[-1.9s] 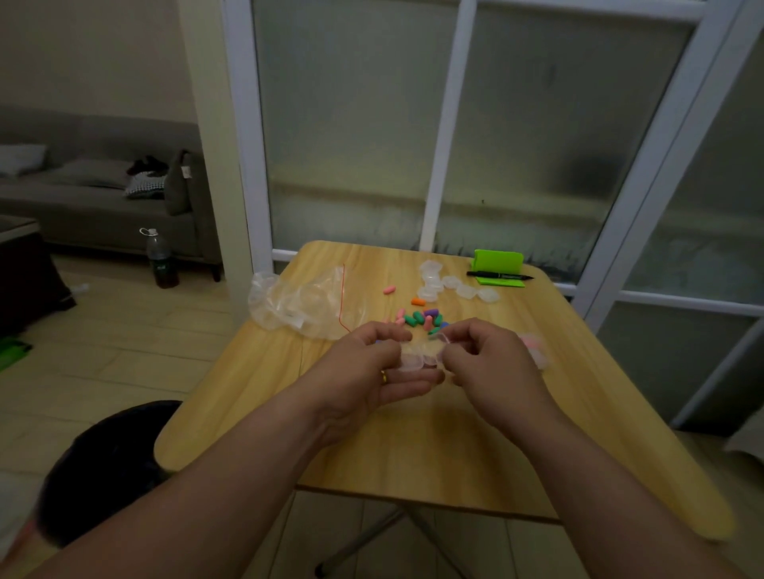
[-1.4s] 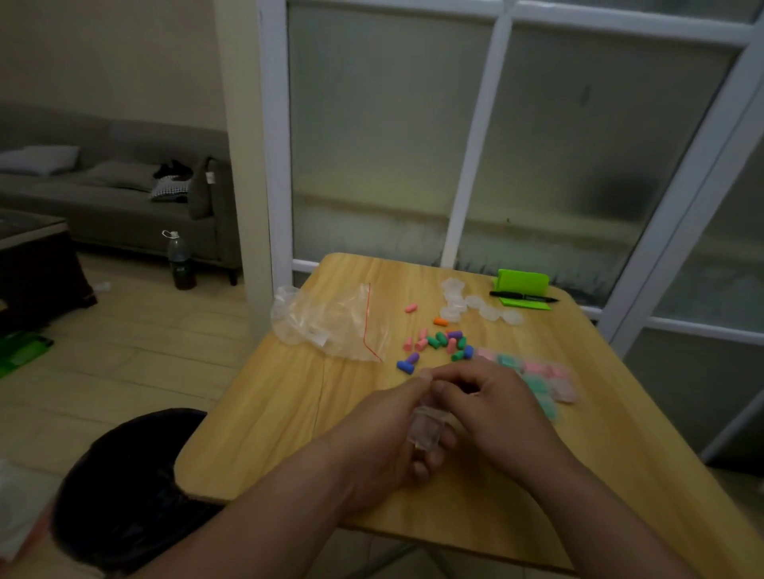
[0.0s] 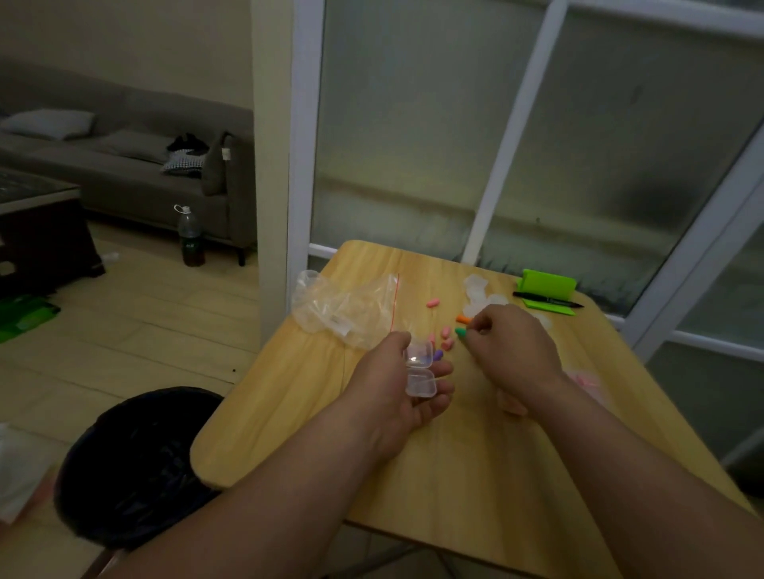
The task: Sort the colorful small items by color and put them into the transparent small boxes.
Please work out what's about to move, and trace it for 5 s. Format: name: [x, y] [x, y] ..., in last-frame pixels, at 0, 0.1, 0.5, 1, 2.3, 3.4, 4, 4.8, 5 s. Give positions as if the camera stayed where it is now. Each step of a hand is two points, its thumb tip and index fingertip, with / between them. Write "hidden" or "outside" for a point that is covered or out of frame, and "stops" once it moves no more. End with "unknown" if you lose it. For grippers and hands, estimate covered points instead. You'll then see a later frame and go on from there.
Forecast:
small clear plastic box: [420, 371] [422, 373] [427, 374] [415, 370] [435, 376] [437, 383] [451, 380] [539, 398] [615, 398]
green foam earplug: [461, 332] [463, 335] [426, 388] [415, 384] [434, 393] [434, 397] [448, 384] [537, 401] [614, 400]
green foam earplug: hidden hidden [464, 338] [464, 338] [463, 354] [435, 386] [452, 380] [540, 397] [614, 394]
left hand: [405, 340]/[438, 356] [406, 337]/[442, 357] [411, 332]/[451, 357] [403, 331]/[434, 350] [425, 335]/[458, 356] [418, 328]/[455, 358] [460, 372]/[476, 366] [533, 384]/[548, 384] [517, 352]/[518, 353]
right hand: [471, 330]/[469, 333] [473, 337]/[469, 336] [436, 388]/[434, 385] [494, 332]/[484, 330] [469, 358]/[471, 348] [460, 352]/[441, 344] [452, 391]/[466, 341] [523, 400]/[531, 369] [599, 402]/[614, 374]

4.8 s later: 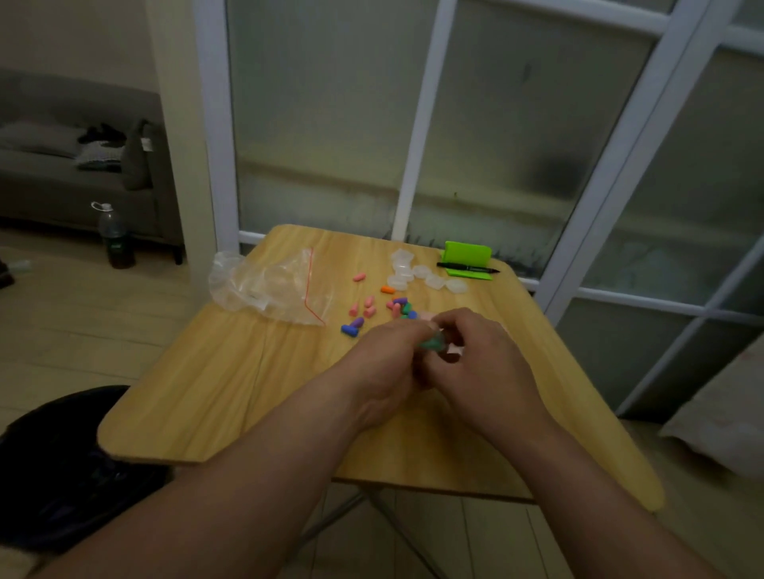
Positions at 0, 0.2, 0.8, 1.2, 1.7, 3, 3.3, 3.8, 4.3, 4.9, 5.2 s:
small clear plastic box: [433, 343] [500, 337] [502, 367] stops
small clear plastic box: [456, 285] [456, 285] [456, 285] [456, 285] [457, 286] [362, 350] [353, 349] [360, 355] [368, 356] [324, 344] [325, 335]
green foam earplug: [432, 345] [500, 340] [502, 369] stops
green foam earplug: [434, 341] [500, 335] [502, 364] stops
left hand: [432, 333]/[447, 333] [418, 307]/[424, 310] [411, 307]/[418, 310] [401, 289]/[413, 297] [374, 259]/[381, 259] [361, 350]/[369, 329] [355, 346]/[360, 331] [355, 353]/[366, 342] [353, 375]/[367, 346] [322, 311]/[352, 330] [324, 303]/[352, 322]
right hand: [423, 346]/[430, 320] [491, 343]/[504, 319] [497, 370]/[507, 350] [499, 336]/[509, 331] [466, 278]/[465, 277] [364, 336]/[359, 348] [352, 339]/[353, 348] [363, 345]/[369, 349] [389, 334]/[378, 332] [438, 288]/[424, 283] [421, 291]/[405, 285]

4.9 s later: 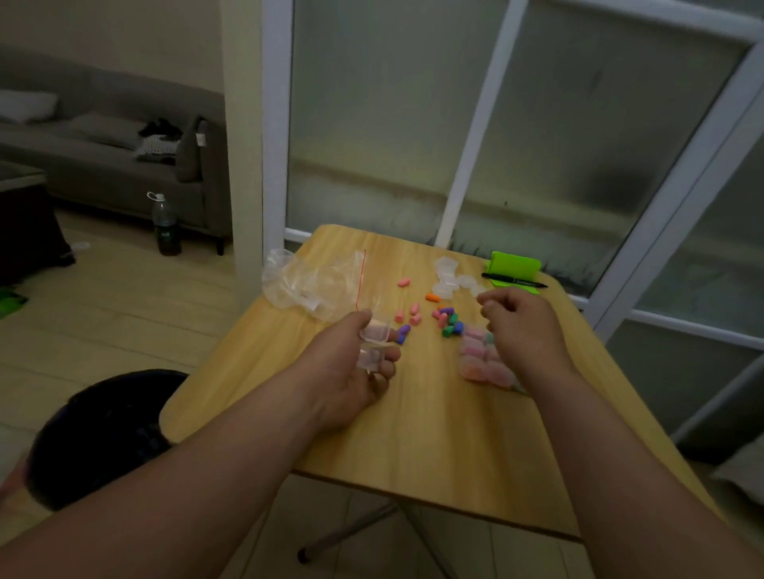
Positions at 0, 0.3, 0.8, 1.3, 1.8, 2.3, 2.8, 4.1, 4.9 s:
small clear plastic box: [372, 349] [373, 339] [376, 334] [387, 332] [383, 333] [362, 333] [364, 333] [407, 342] [414, 352]
purple foam earplug: [446, 310] [446, 310] [443, 308] [408, 305] [377, 345] [359, 342] [361, 345] [402, 359] [413, 356]
purple foam earplug: [403, 331] [403, 331] [403, 331] [403, 331] [403, 331] [403, 331] [414, 317] [406, 351] [415, 350]
left hand: [373, 316]/[402, 338] [376, 308]/[403, 329] [377, 308]/[405, 330] [386, 303]/[411, 321] [387, 304]/[412, 318] [353, 299]/[388, 321] [356, 300]/[389, 322] [397, 307]/[431, 335] [420, 344]/[441, 339]
right hand: [490, 301]/[476, 294] [469, 301]/[451, 294] [455, 308]/[450, 310] [426, 304]/[424, 311] [390, 335]/[388, 336] [419, 327]/[402, 317] [419, 318]/[413, 316] [438, 310]/[425, 298] [404, 361]/[415, 319]

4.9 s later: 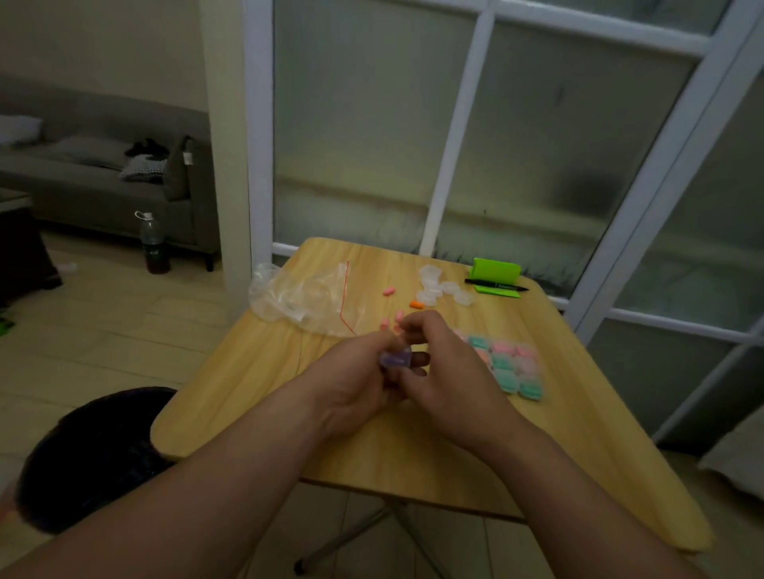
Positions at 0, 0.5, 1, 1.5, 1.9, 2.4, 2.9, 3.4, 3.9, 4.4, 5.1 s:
small clear plastic box: [396, 357] [414, 367] [489, 372] [565, 398] [539, 409] stops
small clear plastic box: [463, 297] [463, 297] [463, 297] [463, 297] [463, 297] [463, 297] [464, 297] [447, 281] [415, 334] [410, 354] [410, 367]
purple foam earplug: [395, 361] [454, 374] [511, 388] [566, 401] [540, 411] stops
purple foam earplug: [398, 356] [457, 370] [513, 383] [566, 396] [540, 406] stops
left hand: [402, 349]/[423, 344] [424, 364]/[430, 352] [498, 380]/[520, 370] [433, 326]/[440, 327] [416, 320]/[420, 320] [404, 281]/[425, 287] [405, 275]/[413, 263] [423, 299]/[424, 288] [411, 324]/[419, 326] [412, 359]/[417, 346] [410, 372]/[414, 360]
right hand: [387, 366]/[396, 326] [414, 377]/[424, 332] [485, 384]/[485, 357] [558, 395]/[567, 384] [534, 408]/[543, 399] [526, 346]/[531, 338] [466, 298]/[471, 294] [455, 286]/[454, 277] [411, 336]/[411, 310] [408, 344]/[411, 356] [407, 357]/[417, 360]

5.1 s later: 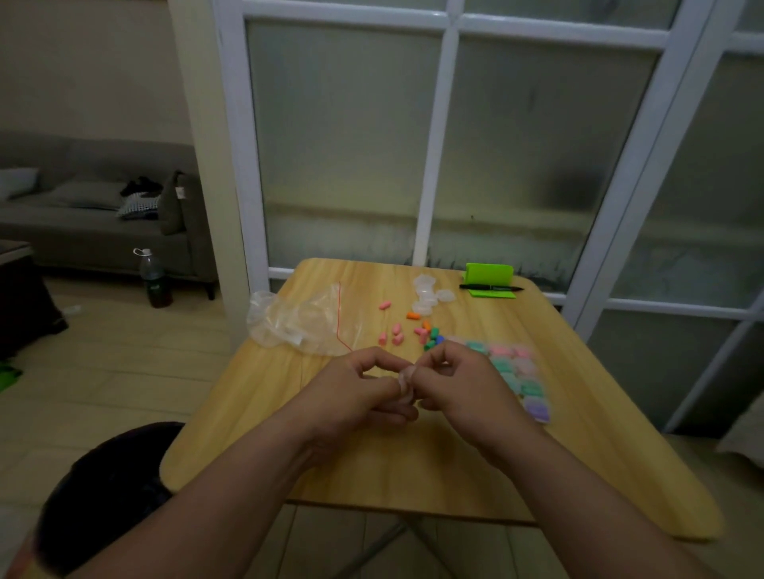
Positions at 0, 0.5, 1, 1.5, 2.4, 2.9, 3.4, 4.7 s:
small clear plastic box: [407, 382] [407, 375] [406, 393] [351, 370] [370, 364] [377, 366] [353, 363] [361, 365]
pink foam earplug: [398, 339] [398, 339] [398, 339] [398, 339] [404, 340] [378, 376] [355, 378] [363, 379]
pink foam earplug: [396, 328] [396, 328] [396, 328] [396, 328] [396, 328] [396, 328] [396, 328] [391, 348]
left hand: [407, 387]/[411, 375] [387, 375]/[402, 358] [413, 403]/[430, 389] [340, 339]/[373, 356] [361, 333]/[393, 347] [372, 334]/[406, 346] [343, 334]/[376, 347] [353, 333]/[386, 347]
right hand: [403, 372]/[414, 374] [430, 361]/[422, 358] [415, 363]/[405, 364] [404, 329]/[404, 331] [404, 344]/[401, 341] [379, 375]/[375, 371] [423, 325]/[409, 320] [392, 347]/[401, 348]

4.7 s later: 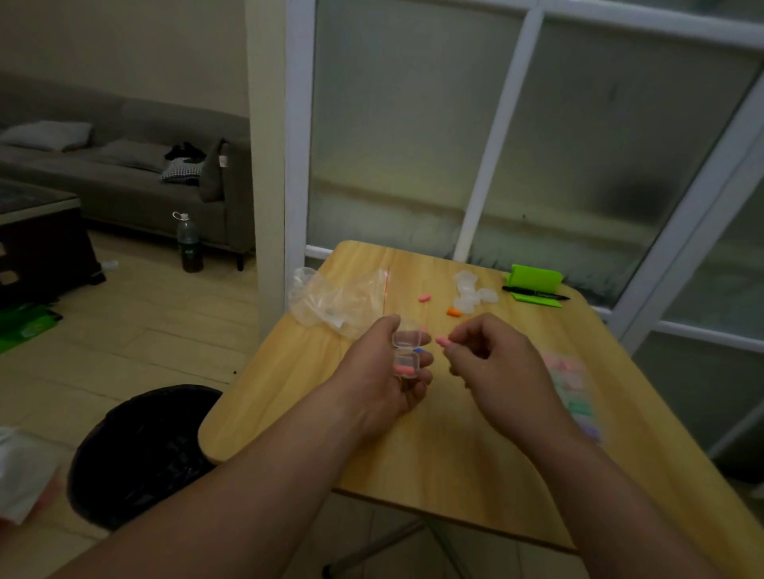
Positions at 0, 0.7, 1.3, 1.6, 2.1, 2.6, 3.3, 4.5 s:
small clear plastic box: [406, 356] [422, 362] [414, 366] [437, 365] [471, 368] [599, 393] [575, 427] [566, 418]
pink foam earplug: [405, 370] [418, 377] [414, 375] [455, 379] [526, 387] [598, 395] [574, 430] [567, 420]
pink foam earplug: [443, 343] [419, 367] [414, 369] [455, 373] [525, 381] [598, 390] [574, 425] [565, 415]
left hand: [401, 322]/[432, 341] [417, 326]/[446, 348] [415, 320]/[444, 349] [447, 368]/[461, 364] [480, 378]/[498, 377] [485, 340]/[494, 344] [467, 327]/[474, 332] [441, 283]/[455, 283]
right hand: [442, 342]/[452, 344] [458, 341]/[450, 332] [412, 377]/[419, 366] [438, 374]/[445, 349] [472, 388]/[468, 349] [586, 405]/[588, 378] [560, 420]/[566, 393] [472, 312]/[473, 302]

